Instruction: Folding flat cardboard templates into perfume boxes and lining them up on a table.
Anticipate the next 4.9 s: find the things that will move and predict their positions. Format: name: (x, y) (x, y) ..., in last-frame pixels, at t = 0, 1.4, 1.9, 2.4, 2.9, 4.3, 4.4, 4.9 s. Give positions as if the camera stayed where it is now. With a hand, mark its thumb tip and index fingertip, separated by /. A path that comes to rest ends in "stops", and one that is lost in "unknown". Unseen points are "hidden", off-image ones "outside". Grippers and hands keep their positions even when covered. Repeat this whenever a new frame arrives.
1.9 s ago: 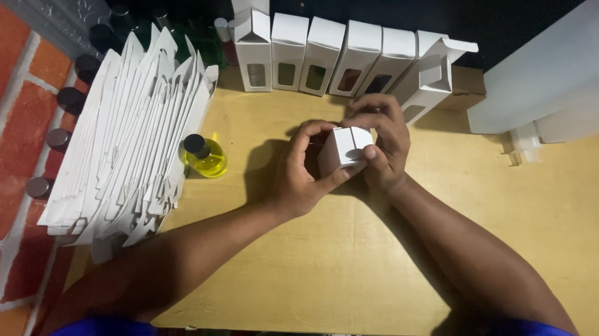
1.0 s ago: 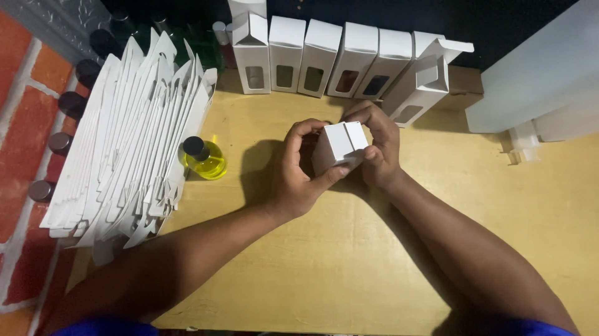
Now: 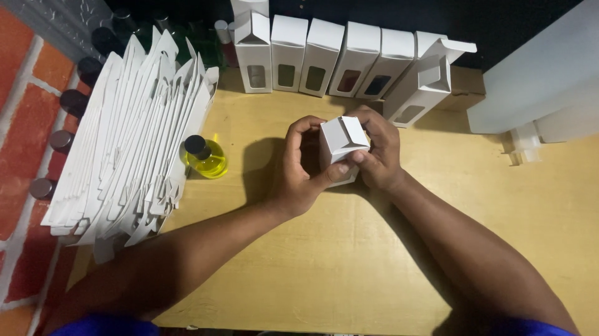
white perfume box with window: (343, 148) (344, 150) (342, 150) (342, 151) (343, 152) (334, 136) (335, 136) (346, 132)
left hand: (349, 169)/(323, 124) (347, 165)/(326, 119) (343, 163)/(323, 117) (344, 164)/(325, 117) (345, 166)/(325, 119) (338, 153)/(315, 102) (342, 156)/(319, 102) (343, 159)/(310, 101)
right hand: (359, 156)/(345, 123) (366, 135)/(344, 115) (377, 122)/(342, 106) (375, 122)/(342, 104) (377, 125)/(343, 108) (353, 145)/(344, 94) (344, 152)/(344, 91) (369, 126)/(373, 82)

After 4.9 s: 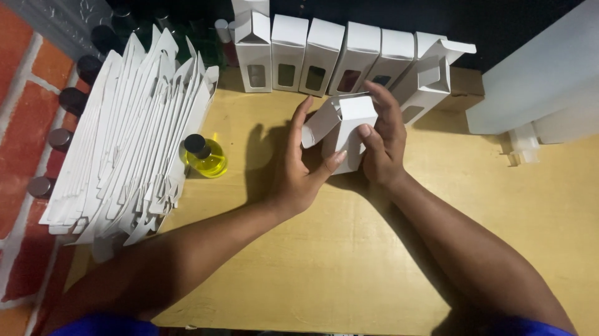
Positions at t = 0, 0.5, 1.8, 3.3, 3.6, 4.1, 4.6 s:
white perfume box with window: (346, 132) (342, 132) (344, 129) (340, 125) (338, 127) (332, 129) (320, 130)
left hand: (343, 158)/(310, 100) (336, 152)/(304, 95) (344, 152)/(323, 107) (343, 158)/(314, 108) (341, 155)/(309, 111) (325, 142)/(315, 109) (306, 131)/(303, 105)
right hand: (369, 126)/(373, 81) (350, 132)/(360, 79) (372, 121)/(378, 80) (364, 126)/(359, 83) (362, 127)/(354, 83) (330, 147)/(338, 93) (343, 141)/(335, 101)

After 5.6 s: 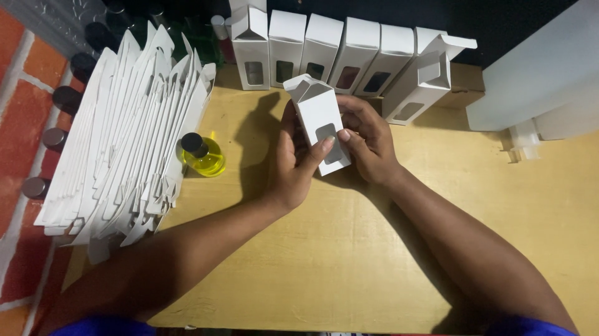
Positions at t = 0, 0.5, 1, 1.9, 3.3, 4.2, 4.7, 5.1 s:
white perfume box with window: (321, 128) (323, 128) (332, 132) (348, 134) (336, 140) (336, 141) (352, 134) (349, 128)
left hand: (333, 143)/(303, 96) (333, 144)/(302, 99) (346, 149)/(318, 97) (348, 169)/(324, 106) (338, 166)/(330, 138) (343, 158)/(312, 105) (346, 182)/(328, 116) (355, 171)/(331, 117)
right hand: (347, 130)/(335, 95) (346, 132)/(336, 93) (355, 131)/(348, 87) (359, 152)/(361, 93) (338, 159)/(368, 97) (338, 152)/(379, 80) (356, 142)/(399, 75) (363, 135)/(374, 83)

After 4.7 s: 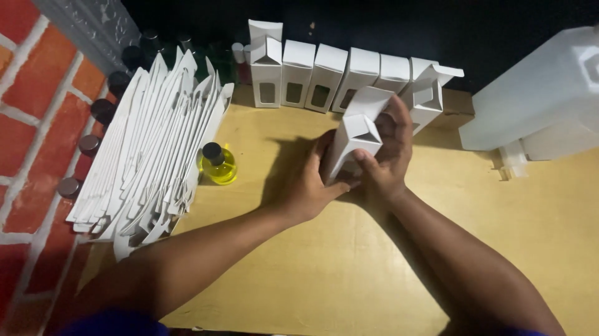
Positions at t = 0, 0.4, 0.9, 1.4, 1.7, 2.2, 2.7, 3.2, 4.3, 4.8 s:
white perfume box with window: (353, 147) (351, 142) (365, 146) (368, 144) (400, 136) (481, 136) (438, 135) (429, 132) (429, 124) (427, 118)
left hand: (347, 191)/(331, 131) (355, 180)/(334, 132) (359, 190)/(342, 140) (356, 182)/(336, 132) (353, 183)/(339, 131) (359, 182)/(347, 137) (353, 185)/(343, 144) (360, 179)/(348, 141) stops
right hand: (357, 153)/(395, 96) (363, 149)/(372, 103) (373, 153)/(380, 116) (373, 158)/(390, 113) (408, 158)/(439, 101) (502, 139)/(525, 119) (443, 144)/(468, 108) (440, 138)/(457, 105) (438, 136)/(456, 100) (433, 129)/(453, 99)

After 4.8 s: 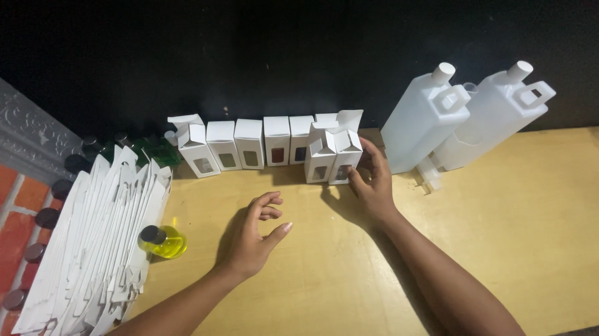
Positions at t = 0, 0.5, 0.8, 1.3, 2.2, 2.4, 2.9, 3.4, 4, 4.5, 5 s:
white perfume box with window: (345, 157) (345, 158) (346, 156) (346, 160) (345, 156) (344, 157) (328, 163) stops
left hand: (287, 226)/(279, 195) (290, 230)/(276, 197) (286, 227)/(274, 194) (327, 210)/(299, 169) (321, 204)/(293, 165) (320, 205)/(295, 167) (318, 205)/(296, 171) (308, 194)/(300, 193) (315, 256)/(301, 256) (317, 252)/(311, 248) (305, 261)/(301, 261)
right hand: (348, 167)/(357, 140) (339, 176)/(358, 138) (331, 181)/(354, 139) (333, 181)/(349, 138) (342, 175)/(367, 138) (340, 177)/(367, 138) (346, 176)/(380, 142) (313, 204)/(317, 190) (308, 214)/(308, 209) (254, 218)/(254, 211) (157, 210)/(138, 206)

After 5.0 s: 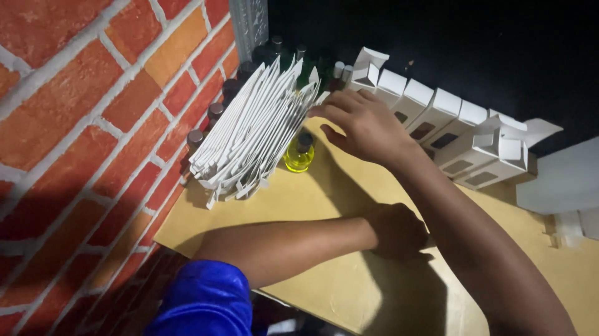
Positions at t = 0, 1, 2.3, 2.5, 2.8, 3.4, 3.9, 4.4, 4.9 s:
flat white cardboard box template: hidden (307, 118) (301, 128) (300, 129) (297, 133) (303, 135) (345, 70) (479, 191) (447, 216)
left hand: (413, 246)/(403, 244) (429, 259)/(415, 252) (440, 270)/(416, 254) (438, 271)/(417, 254) (437, 272)/(417, 254) (438, 272)/(424, 254) (435, 267)/(426, 254) (441, 218)/(448, 213) (459, 228)/(461, 167)
right hand: (323, 126)/(314, 113) (313, 128)/(312, 124) (310, 130)/(305, 122) (310, 129)/(305, 120) (309, 130)/(300, 121) (317, 118)/(313, 114) (381, 89)/(398, 69) (496, 199)/(486, 183) (452, 214)/(442, 201)

